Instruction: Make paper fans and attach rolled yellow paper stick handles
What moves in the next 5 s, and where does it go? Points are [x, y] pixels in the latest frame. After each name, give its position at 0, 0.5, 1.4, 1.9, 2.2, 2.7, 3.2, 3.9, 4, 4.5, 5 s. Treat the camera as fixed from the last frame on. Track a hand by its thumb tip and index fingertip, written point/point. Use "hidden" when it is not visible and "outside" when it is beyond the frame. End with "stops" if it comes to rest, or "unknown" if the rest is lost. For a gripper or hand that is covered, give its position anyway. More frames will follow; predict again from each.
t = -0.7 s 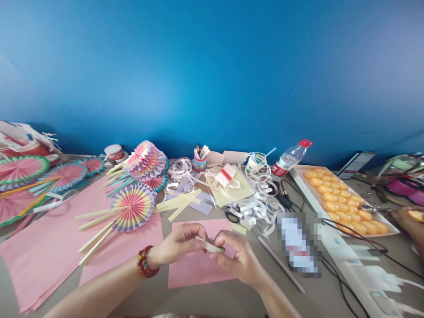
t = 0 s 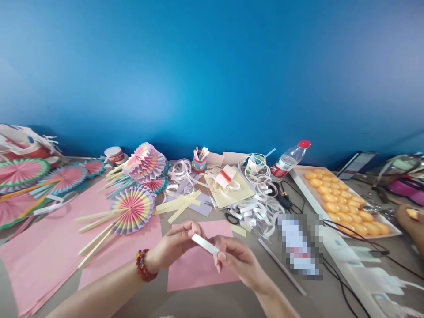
white double-sided tape roll: [207, 246] [207, 252] [206, 251] [205, 248] [205, 248] [201, 242] [203, 243] [204, 229] [204, 229] [204, 231] [200, 238]
left hand: [195, 231]/[197, 241] [195, 240]/[195, 248] [192, 242]/[191, 252] [194, 235]/[196, 245] [193, 234]/[191, 245] [191, 221]/[191, 235] [196, 225]/[201, 242] [193, 232]/[197, 227] [195, 234]/[198, 226] [195, 236]/[198, 237] [190, 231]/[186, 254]
right hand: [219, 253]/[220, 267] [221, 262]/[224, 270] [220, 257]/[219, 268] [216, 253]/[217, 265] [220, 248]/[216, 262] [216, 249]/[208, 252] [209, 261]/[202, 236] [218, 231]/[214, 218] [218, 231]/[213, 218] [217, 231]/[213, 223] [217, 239]/[211, 225]

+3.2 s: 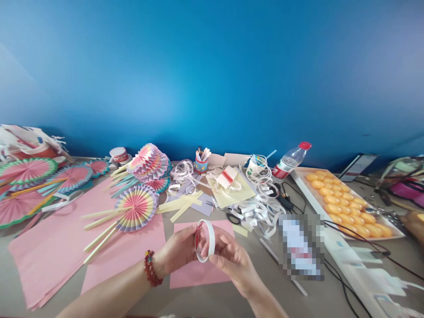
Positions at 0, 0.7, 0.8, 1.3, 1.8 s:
white double-sided tape roll: [205, 240] [206, 227] [206, 227] [206, 229] [202, 236]
left hand: [198, 224]/[203, 240] [196, 230]/[199, 225] [197, 231]/[200, 224] [197, 233]/[200, 235] [192, 228]/[188, 251]
right hand: [211, 257]/[205, 233] [219, 230]/[215, 217] [220, 229]/[215, 217] [219, 229]/[214, 222] [218, 237]/[212, 223]

